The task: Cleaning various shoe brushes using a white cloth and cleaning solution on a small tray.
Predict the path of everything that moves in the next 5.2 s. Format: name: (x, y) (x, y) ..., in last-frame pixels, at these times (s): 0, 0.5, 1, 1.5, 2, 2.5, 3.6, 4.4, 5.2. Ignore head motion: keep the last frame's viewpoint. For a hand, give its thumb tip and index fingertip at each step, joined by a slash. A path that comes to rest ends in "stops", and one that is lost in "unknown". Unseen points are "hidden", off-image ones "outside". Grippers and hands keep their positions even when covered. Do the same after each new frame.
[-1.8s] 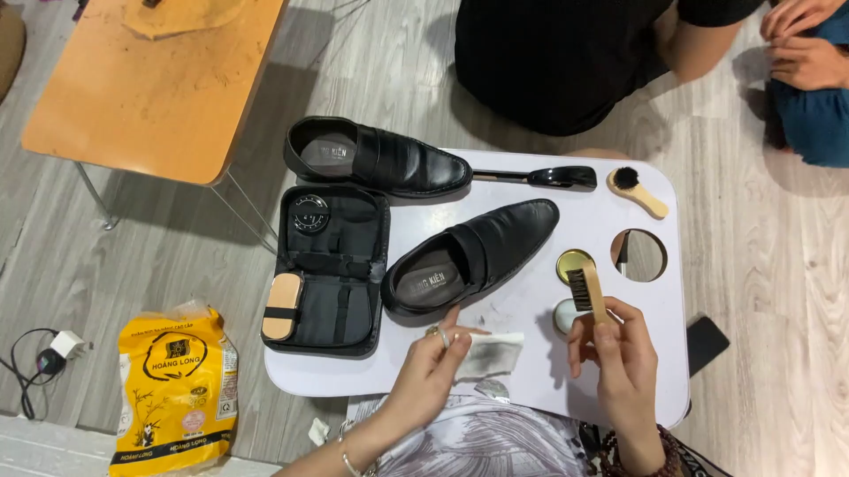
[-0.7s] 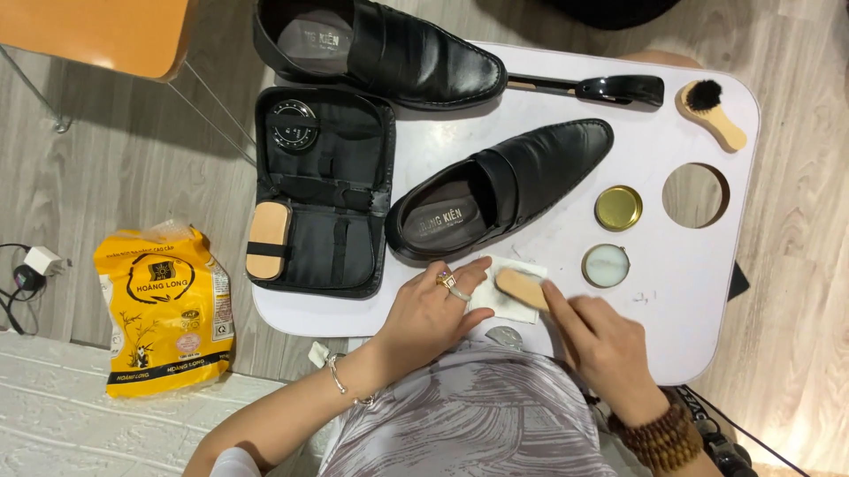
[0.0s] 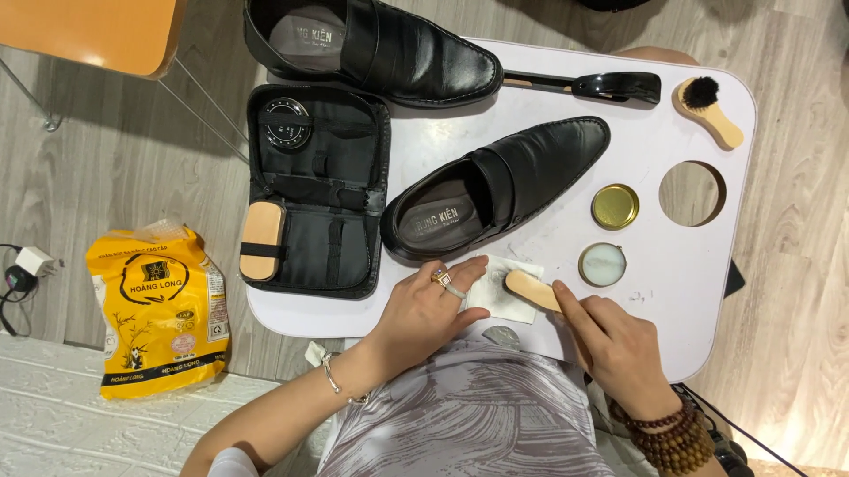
long wooden shoe brush: (535, 291) (540, 300) (522, 299) (524, 288) (518, 313) (504, 296) (509, 302) (524, 293) (519, 320)
right hand: (565, 313)/(559, 280) (570, 328)/(566, 290) (547, 323)/(545, 288) (547, 310)/(543, 276) (548, 336)/(534, 299) (529, 316)/(523, 283) (535, 323)/(531, 285) (544, 319)/(545, 283) (543, 340)/(533, 304)

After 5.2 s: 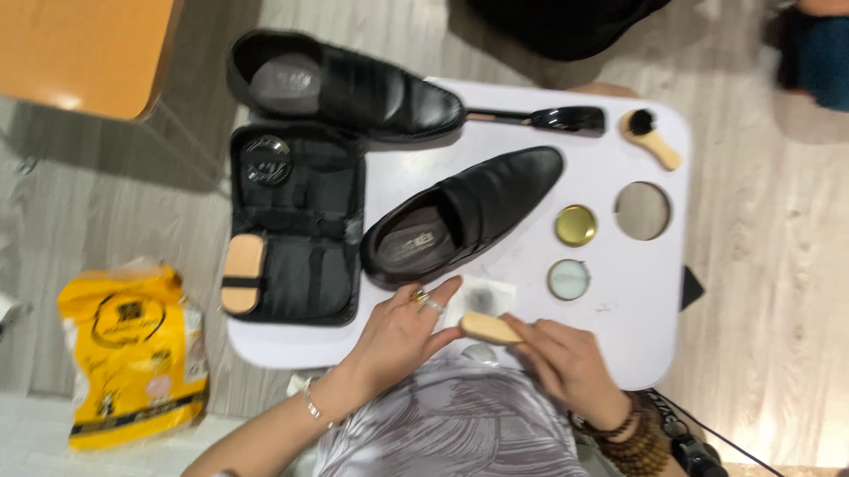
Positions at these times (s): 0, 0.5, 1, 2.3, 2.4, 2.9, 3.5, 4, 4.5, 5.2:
long wooden shoe brush: (492, 329) (531, 303) (556, 313) (587, 315) (596, 312) (623, 314) (608, 312) (649, 303) (684, 285) (673, 276)
white cleaning cloth: (482, 303) (485, 316) (484, 313) (535, 301) (539, 299) (564, 301) (546, 294) (558, 291) (580, 315) (569, 281)
silver foil seal: (480, 354) (480, 354) (480, 354) (494, 355) (501, 343) (550, 122) (526, 130) stops
left hand: (462, 332)/(455, 277) (463, 346)/(460, 295) (439, 322)/(459, 297) (475, 359)/(483, 345) (489, 342)/(489, 339) (544, 158)/(550, 130) (495, 170)/(499, 150) (523, 312)/(537, 300) (550, 329)/(566, 258) (548, 292)/(550, 289)
right hand: (515, 346)/(505, 313) (548, 336)/(550, 298) (538, 344)/(545, 325) (570, 338)/(571, 321) (578, 335)/(577, 318) (599, 338)/(593, 322) (577, 333)/(576, 317) (592, 326)/(590, 314) (647, 343)/(615, 296) (630, 316)/(615, 308)

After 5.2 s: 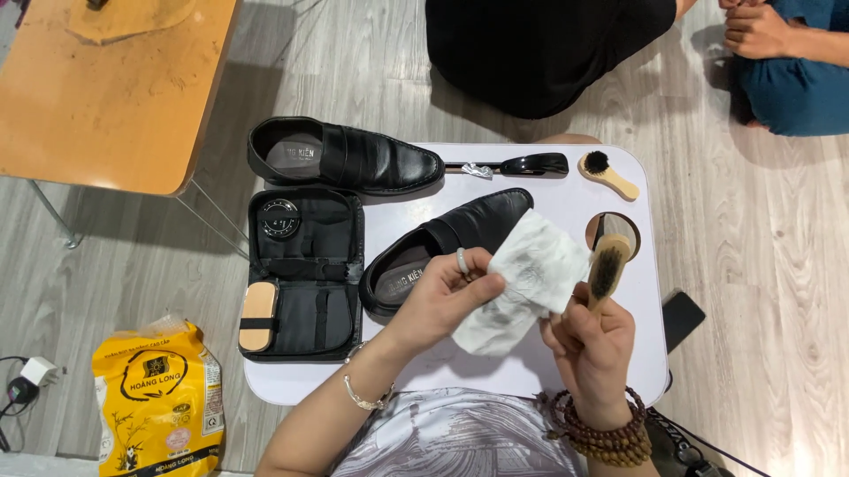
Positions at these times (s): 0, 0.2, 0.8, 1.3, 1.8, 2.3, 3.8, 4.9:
long wooden shoe brush: (606, 272) (601, 275) (586, 285) (620, 251) (636, 254) (646, 275) (631, 297) (526, 307)
white cleaning cloth: (521, 281) (518, 289) (518, 308) (516, 280) (524, 292) (525, 303) (503, 284) (473, 321)
left hand: (501, 286)/(504, 286) (495, 279)/(502, 279) (495, 298)/(512, 286) (454, 271)/(472, 280) (454, 276)/(462, 262) (469, 298)/(472, 268) (434, 281)/(440, 260) (438, 317)/(440, 304)
right hand: (578, 308)/(567, 305) (564, 313)/(558, 305) (548, 319)/(554, 322) (584, 306)/(585, 285) (604, 293)/(588, 285) (580, 322)/(585, 270) (574, 309)/(575, 280) (544, 332)/(531, 320)

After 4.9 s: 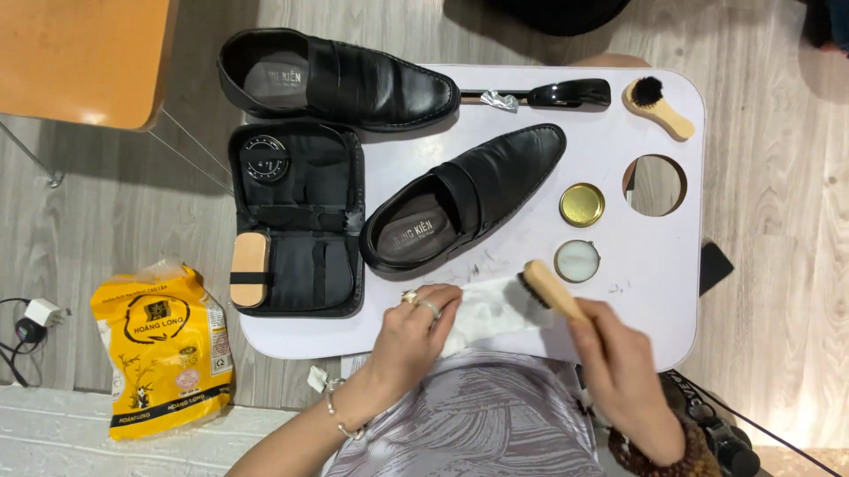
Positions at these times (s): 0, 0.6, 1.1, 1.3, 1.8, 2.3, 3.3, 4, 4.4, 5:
long wooden shoe brush: (554, 293) (597, 278) (664, 292) (602, 290) (534, 317) (524, 301) (480, 303) (564, 285) (571, 261) (639, 260)
white cleaning cloth: (494, 311) (518, 300) (557, 295) (547, 290) (535, 295) (532, 292) (516, 293) (506, 297) (529, 298) (546, 295)
open tin of white polish: (576, 261) (579, 272) (641, 263) stops
left hand: (454, 306)/(457, 292) (494, 321)/(501, 295) (542, 318)/(547, 279) (518, 327)/(526, 287) (488, 334)/(502, 291) (483, 332)/(495, 292) (457, 332)/(448, 291) (456, 333)/(447, 291) (508, 290)/(512, 258) (538, 299)/(539, 288)
right hand: (574, 324)/(559, 306) (561, 295)/(616, 254) (624, 285)/(663, 270) (580, 307)/(595, 301) (538, 350)/(553, 293) (527, 334)/(540, 286) (520, 339)/(489, 289) (570, 317)/(578, 272) (555, 282)/(566, 278) (603, 288)/(612, 283)

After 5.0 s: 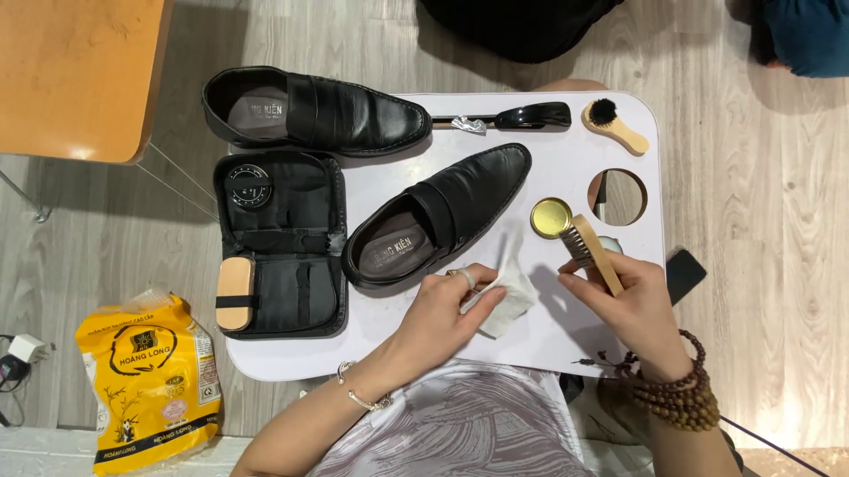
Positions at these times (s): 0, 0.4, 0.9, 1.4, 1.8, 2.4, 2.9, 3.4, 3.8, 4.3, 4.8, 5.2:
long wooden shoe brush: (593, 254) (573, 292) (572, 285) (564, 276) (597, 268) (613, 288) (610, 304) (578, 402) (617, 316) (538, 287) (502, 310) (499, 312)
white cleaning cloth: (507, 291) (517, 309) (516, 340) (512, 305) (524, 297) (520, 279) (510, 313) (503, 336) (513, 324) (505, 290) (503, 286) (499, 284)
left hand: (499, 296)/(501, 286) (505, 315)/(519, 284) (509, 305)/(511, 304) (507, 304)/(508, 276) (513, 305)/(510, 300) (492, 318)/(491, 314) (495, 312)/(505, 289) (470, 301)/(498, 289) (494, 300)/(512, 289) (490, 300)/(485, 269) (490, 318)/(488, 264) (486, 319)/(484, 263)
right hand: (562, 283)/(570, 278) (540, 323)/(545, 298) (554, 324)/(552, 327) (543, 299)/(549, 312) (580, 283)/(561, 286) (595, 297)/(559, 270) (587, 315)/(555, 300) (575, 400)/(537, 393) (590, 318)/(584, 311) (553, 312)/(553, 264) (522, 330)/(515, 289) (529, 336)/(507, 294)

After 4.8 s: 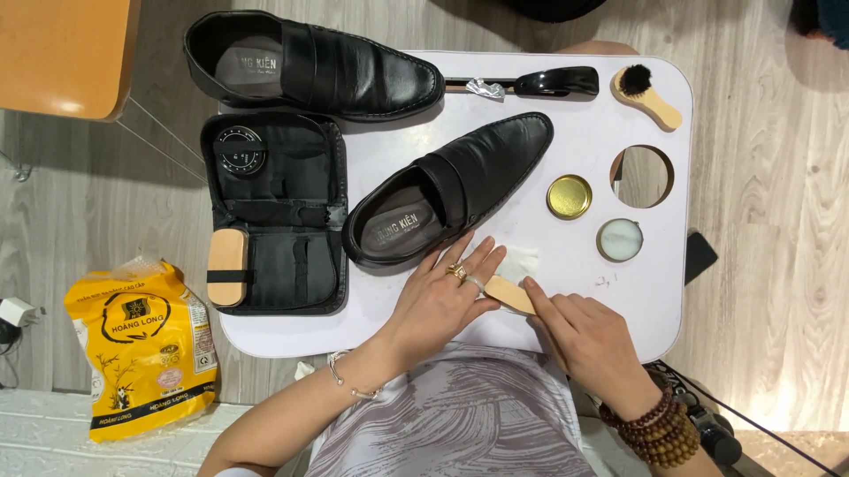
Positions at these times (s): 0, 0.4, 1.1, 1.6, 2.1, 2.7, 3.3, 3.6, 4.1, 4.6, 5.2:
long wooden shoe brush: (512, 295) (508, 298) (505, 295) (511, 275) (510, 270) (511, 271) (514, 268) (511, 287) (519, 265) (506, 284) (510, 298)
white cleaning cloth: (515, 272) (510, 270) (509, 266) (507, 276) (504, 283) (502, 285) (504, 286) (508, 276) (505, 288) (505, 277) (504, 271)
left hand: (499, 306)/(499, 248) (495, 307)/(495, 246) (493, 317)/(499, 242) (482, 298)/(498, 247) (477, 294)/(489, 243) (476, 305)/(489, 242) (477, 307)/(491, 244) (476, 308)/(490, 243) (474, 308)/(484, 241) (473, 310)/(484, 244) (470, 303)/(482, 251)
right hand: (532, 317)/(527, 275) (539, 323)/(517, 279) (534, 304)/(514, 279) (543, 284)/(522, 258) (542, 280)/(521, 253) (549, 284)/(523, 257) (550, 279)/(532, 256) (550, 296)/(529, 279) (551, 281)/(542, 255) (533, 298)/(527, 270) (539, 307)/(527, 283)

